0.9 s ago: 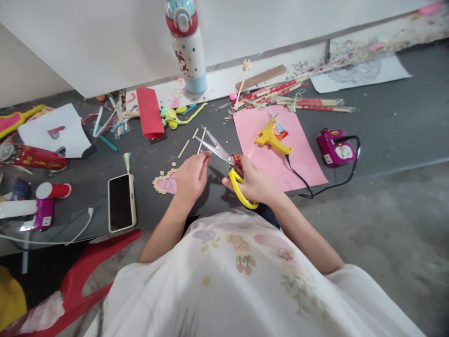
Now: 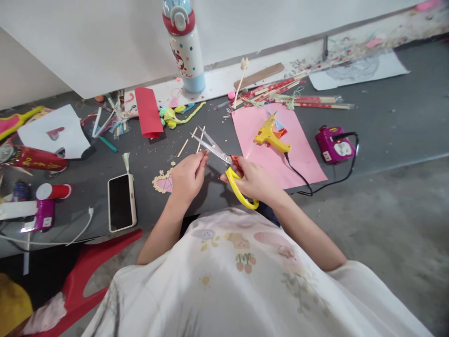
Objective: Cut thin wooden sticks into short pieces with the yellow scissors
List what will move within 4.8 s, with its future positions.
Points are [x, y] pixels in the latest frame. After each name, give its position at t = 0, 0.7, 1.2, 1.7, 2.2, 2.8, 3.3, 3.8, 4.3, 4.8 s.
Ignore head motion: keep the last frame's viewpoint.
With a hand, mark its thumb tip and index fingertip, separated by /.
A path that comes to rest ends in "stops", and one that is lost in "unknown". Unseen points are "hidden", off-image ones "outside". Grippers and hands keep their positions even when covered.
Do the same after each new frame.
yellow and red handled scissors: [229, 161] [218, 157] [218, 156] [217, 149] [226, 158] [228, 160] [226, 162] [221, 163] [209, 154] [212, 152]
long thin wooden stick: [202, 155] [186, 159] [185, 159] [186, 157] [202, 153] [202, 156] [203, 155] [162, 157] [173, 150] [175, 146]
left hand: [205, 160]/[208, 154] [257, 185]/[265, 177] [259, 182]/[263, 178] [229, 171]/[238, 164] [203, 159]/[205, 152] [203, 159]/[207, 161] [203, 160]/[206, 155] [211, 154]/[219, 140] [250, 179]/[249, 178] [251, 177]/[250, 177]
right hand: [224, 177]/[236, 173] [224, 166]/[223, 161] [230, 166]/[227, 162] [218, 170]/[223, 172] [220, 177]/[229, 165] [219, 183]/[229, 162] [224, 183]/[236, 177] [212, 169]/[221, 171] [224, 164]/[217, 158] [233, 163]/[228, 162]

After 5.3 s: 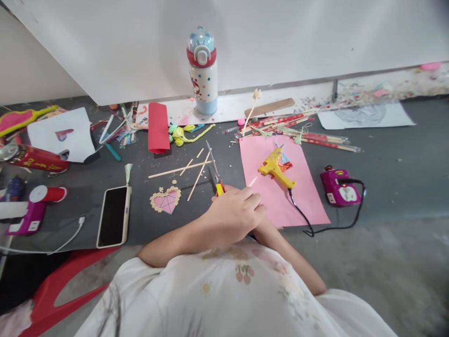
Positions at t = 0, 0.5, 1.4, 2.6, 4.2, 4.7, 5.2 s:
yellow and red handled scissors: [217, 178] [218, 170] [223, 182] [221, 195] hidden hidden [219, 177]
long thin wooden stick: [180, 169] [184, 173] [187, 172] [199, 184] hidden hidden [186, 174]
left hand: [251, 212]/[253, 213] [236, 197]/[241, 189] [224, 210]/[213, 225] [197, 187]/[200, 192] unknown
right hand: [226, 212]/[224, 199] [222, 199]/[224, 202] [217, 203]/[227, 197] [219, 223]/[227, 210] unknown

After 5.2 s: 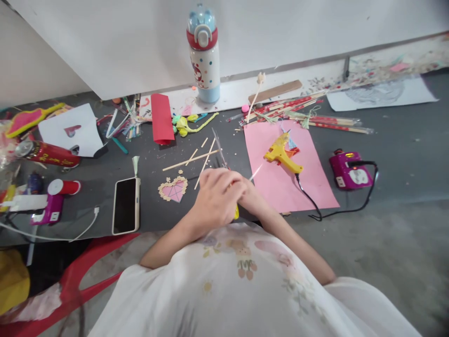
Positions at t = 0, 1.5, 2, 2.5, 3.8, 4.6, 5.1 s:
yellow and red handled scissors: [224, 163] [229, 182] [230, 182] [230, 178] [247, 166] [235, 169] [239, 165]
long thin wooden stick: [191, 160] [205, 174] [206, 173] [207, 170] [217, 152] [201, 157] [209, 152]
left hand: [234, 190]/[242, 193] [210, 176]/[204, 191] [210, 176]/[205, 191] [204, 166]/[211, 162] [204, 178]/[202, 144] [243, 200]/[229, 210] [238, 196]/[225, 208]
right hand: [224, 187]/[226, 187] [223, 207]/[229, 188] [225, 207]/[232, 194] [224, 200]/[236, 195] [236, 176]/[243, 183] [226, 186]/[230, 184] [284, 166]/[257, 172]

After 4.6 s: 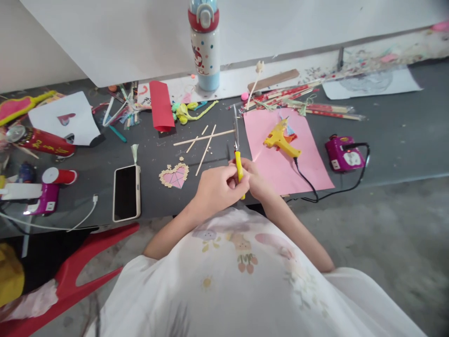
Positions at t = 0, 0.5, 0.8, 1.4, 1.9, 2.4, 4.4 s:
yellow and red handled scissors: [237, 150] [242, 144] [240, 145] [241, 144] [242, 144] [240, 145] [229, 156]
long thin wooden stick: [204, 138] [212, 131] [212, 131] [213, 131] [215, 130] [212, 131] [194, 147]
left hand: [246, 178]/[233, 188] [241, 174]/[228, 186] [237, 174]/[225, 186] [235, 174]/[224, 185] [235, 173]/[223, 184] [234, 173]/[222, 184] [228, 161]/[232, 159]
right hand: [229, 167]/[232, 167] [284, 146]/[258, 153] [314, 143]/[271, 143] [326, 143]/[269, 140] [331, 144]/[274, 137] [296, 150]/[266, 146] [225, 175]/[228, 172]

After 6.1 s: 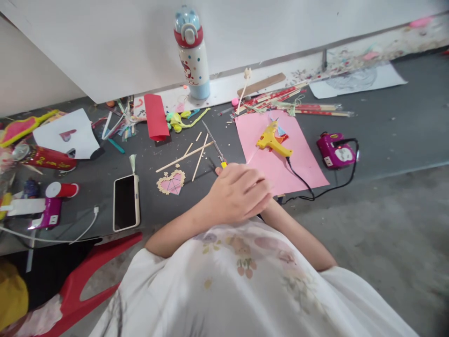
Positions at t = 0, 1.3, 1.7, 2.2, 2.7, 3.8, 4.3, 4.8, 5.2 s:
yellow and red handled scissors: [222, 160] [219, 153] [225, 168] [227, 168] [226, 168] [218, 158] stops
long thin wooden stick: [184, 157] [185, 158] [201, 162] [202, 167] [201, 167] [189, 163] [188, 161] [188, 160] [183, 165]
left hand: [262, 192]/[266, 183] [231, 176]/[237, 165] [203, 166]/[206, 159] [200, 170]/[206, 167] [205, 166]/[210, 172] [246, 184]/[253, 182] unknown

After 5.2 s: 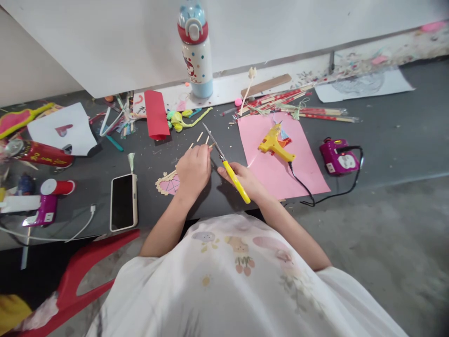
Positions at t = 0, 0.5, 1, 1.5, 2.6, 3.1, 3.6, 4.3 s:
yellow and red handled scissors: [222, 158] [226, 155] [229, 152] [228, 152] [230, 157] [233, 161] [222, 168] [222, 168]
long thin wooden stick: [184, 167] [189, 162] [196, 156] [210, 169] [202, 155] [194, 156] [198, 160] [199, 161]
left hand: [211, 151]/[209, 153] [211, 149]/[211, 150] [205, 142]/[209, 149] [216, 169]/[214, 172] [203, 161]/[203, 161] [193, 158]/[199, 160] [202, 161]/[206, 168] [204, 162]/[206, 170]

